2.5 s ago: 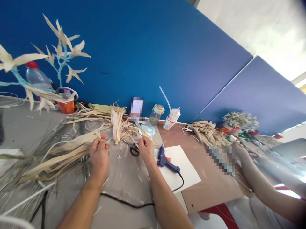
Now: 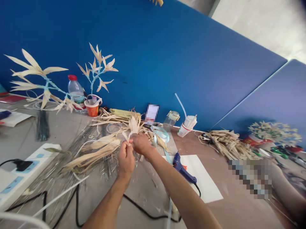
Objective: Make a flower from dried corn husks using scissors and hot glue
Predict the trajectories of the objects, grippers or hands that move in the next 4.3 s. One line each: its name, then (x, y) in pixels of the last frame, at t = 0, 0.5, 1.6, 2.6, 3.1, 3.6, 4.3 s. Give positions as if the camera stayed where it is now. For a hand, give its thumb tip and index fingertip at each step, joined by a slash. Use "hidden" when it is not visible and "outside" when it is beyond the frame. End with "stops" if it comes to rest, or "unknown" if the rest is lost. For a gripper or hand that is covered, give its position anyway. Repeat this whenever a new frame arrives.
large pale corn husk: (134, 126) (149, 123) (163, 126) stops
small husk flower on a thin stem: (127, 138) (124, 137) (125, 137) (123, 138) (129, 137) (134, 139) (138, 142)
wide tan husk piece: hidden hidden (140, 142) (142, 137) (141, 141) (145, 148) (148, 148)
left hand: (130, 144)/(133, 143) (128, 143)/(131, 142) (129, 143)/(131, 143) (128, 142)/(128, 143) (133, 143)/(133, 141) (138, 144)/(139, 144) (147, 147)/(145, 145)
right hand: (131, 142)/(132, 143) (146, 136)/(143, 132) (144, 133)/(141, 133) (147, 133)/(147, 134) (147, 138)/(150, 139) (150, 145)/(152, 146) (153, 145)/(154, 147)

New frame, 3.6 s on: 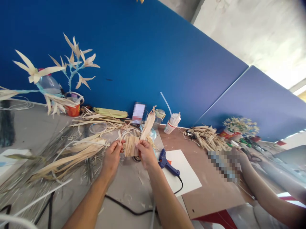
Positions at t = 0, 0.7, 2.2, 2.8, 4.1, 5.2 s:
small husk flower on a thin stem: (120, 138) (123, 141) (120, 141) (119, 142) (117, 144) hidden
wide tan husk piece: (131, 146) (134, 147) (143, 140) (132, 153) (135, 159) (133, 158)
left hand: (123, 143)/(124, 144) (132, 146)/(130, 144) (126, 144)/(122, 146) (125, 141)/(123, 145) (129, 142)/(125, 145) unknown
right hand: (136, 143)/(138, 145) (138, 144)/(140, 145) (141, 141)/(139, 141) (144, 157)/(144, 150) (141, 146)/(140, 140) (133, 155)/(131, 154)

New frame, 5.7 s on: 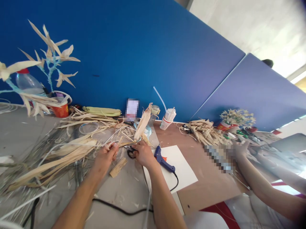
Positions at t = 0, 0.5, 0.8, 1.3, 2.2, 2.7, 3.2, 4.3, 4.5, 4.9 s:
black-handled scissors: (130, 151) (130, 151) (130, 151) (130, 151) (131, 153) (124, 152) (140, 137) (135, 144) (135, 144) (123, 153)
small husk flower on a thin stem: (109, 146) (111, 148) (111, 149) (103, 145) (108, 146) (104, 144) (98, 143) (116, 148) (113, 148) (105, 146)
narrow tan husk strip: (124, 144) (123, 146) hidden hidden (122, 150) (112, 139) (104, 136) (130, 159) (127, 156) (119, 149)
left hand: (120, 143)/(117, 151) (121, 145)/(118, 152) (121, 146)/(120, 152) (112, 142)/(111, 148) (116, 144)/(116, 150) (111, 141)/(116, 139) (106, 140)/(110, 140) (129, 150)/(126, 153) unknown
right hand: (136, 151)/(131, 147) (129, 151)/(127, 152) (128, 140)/(127, 139) (114, 122)/(110, 114) (132, 154)/(132, 148) (122, 152)/(125, 150) (141, 136)/(138, 137) (132, 141)/(137, 137) (132, 141)/(136, 136) (116, 153)/(117, 147)

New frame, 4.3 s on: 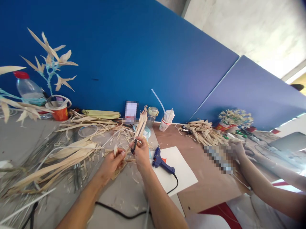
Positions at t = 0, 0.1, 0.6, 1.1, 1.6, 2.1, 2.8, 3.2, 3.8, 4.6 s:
black-handled scissors: (134, 146) (134, 146) (121, 154) (121, 155) (120, 155) (125, 154) (121, 155) (122, 154) (135, 146) (120, 158)
small husk flower on a thin stem: (115, 150) (113, 150) (104, 148) (105, 148) (105, 149) (104, 148) (106, 148) (105, 148) (99, 148) (92, 148)
narrow tan husk strip: (129, 160) (127, 158) (118, 151) (118, 151) (117, 150) (118, 150) (119, 148) (118, 146) (115, 150) (112, 154)
right hand: (131, 143)/(136, 139) (132, 143)/(136, 138) (116, 155)/(116, 149) (116, 155)/(113, 155) (117, 155)/(113, 153) (119, 153)/(117, 148) (118, 155)/(114, 154) (119, 153)/(117, 151) (129, 147)/(132, 141) (114, 166)/(116, 161)

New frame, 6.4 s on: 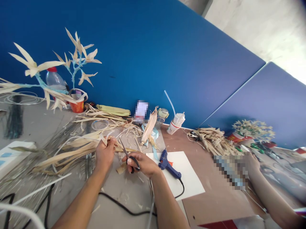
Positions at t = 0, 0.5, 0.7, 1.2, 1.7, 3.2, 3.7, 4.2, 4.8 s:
black-handled scissors: (128, 156) (128, 157) (128, 158) (132, 154) (139, 150) (127, 151) stops
small husk flower on a thin stem: (105, 141) (104, 140) (104, 141) (104, 140) (108, 140) (116, 144) (119, 144) (120, 144) (106, 140)
narrow tan husk strip: (122, 149) (122, 150) (122, 150) (122, 150) (128, 146) (130, 144) (133, 148) (131, 148) (128, 147)
left hand: (117, 137)/(114, 142) (115, 137)/(114, 142) (115, 137)/(114, 142) (115, 136)/(114, 141) (123, 139)/(119, 138) (131, 144)/(126, 144) (132, 148)/(132, 147) (132, 146)/(129, 151) (119, 138)/(115, 143)
right hand: (126, 160)/(124, 164) (124, 160)/(123, 163) (123, 164)/(123, 165) (125, 158)/(125, 158) (138, 155)/(140, 140) (134, 146)/(131, 147) (132, 151)/(134, 156) (132, 151)/(130, 155) (137, 147)/(135, 153)

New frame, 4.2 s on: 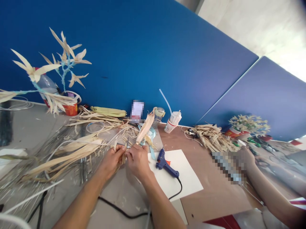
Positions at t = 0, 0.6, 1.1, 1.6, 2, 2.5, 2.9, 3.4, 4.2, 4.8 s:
small husk flower on a thin stem: (115, 146) (100, 143) (115, 145) (120, 142) (120, 141) (126, 142) (130, 145) (131, 146) (130, 150) (130, 146)
narrow tan husk strip: (127, 149) (124, 149) (125, 152) (135, 145) (136, 148) (133, 148) (136, 146) (137, 146) (135, 149) (136, 143)
left hand: (128, 147)/(124, 152) (114, 140)/(110, 146) (126, 146)/(124, 150) (122, 142)/(125, 145) (122, 143)/(120, 147) (127, 149)/(125, 147) (132, 152)/(129, 149) (133, 153)/(131, 150) (131, 158)/(133, 154) (132, 152)/(130, 150)
right hand: (128, 153)/(127, 157) (132, 149)/(131, 154) (124, 154)/(124, 154) (135, 144)/(135, 148) (137, 143)/(137, 147) (137, 143)/(138, 146) (137, 145)/(137, 146) (135, 145)/(136, 147) (137, 147)/(136, 147) (136, 144)/(135, 142)

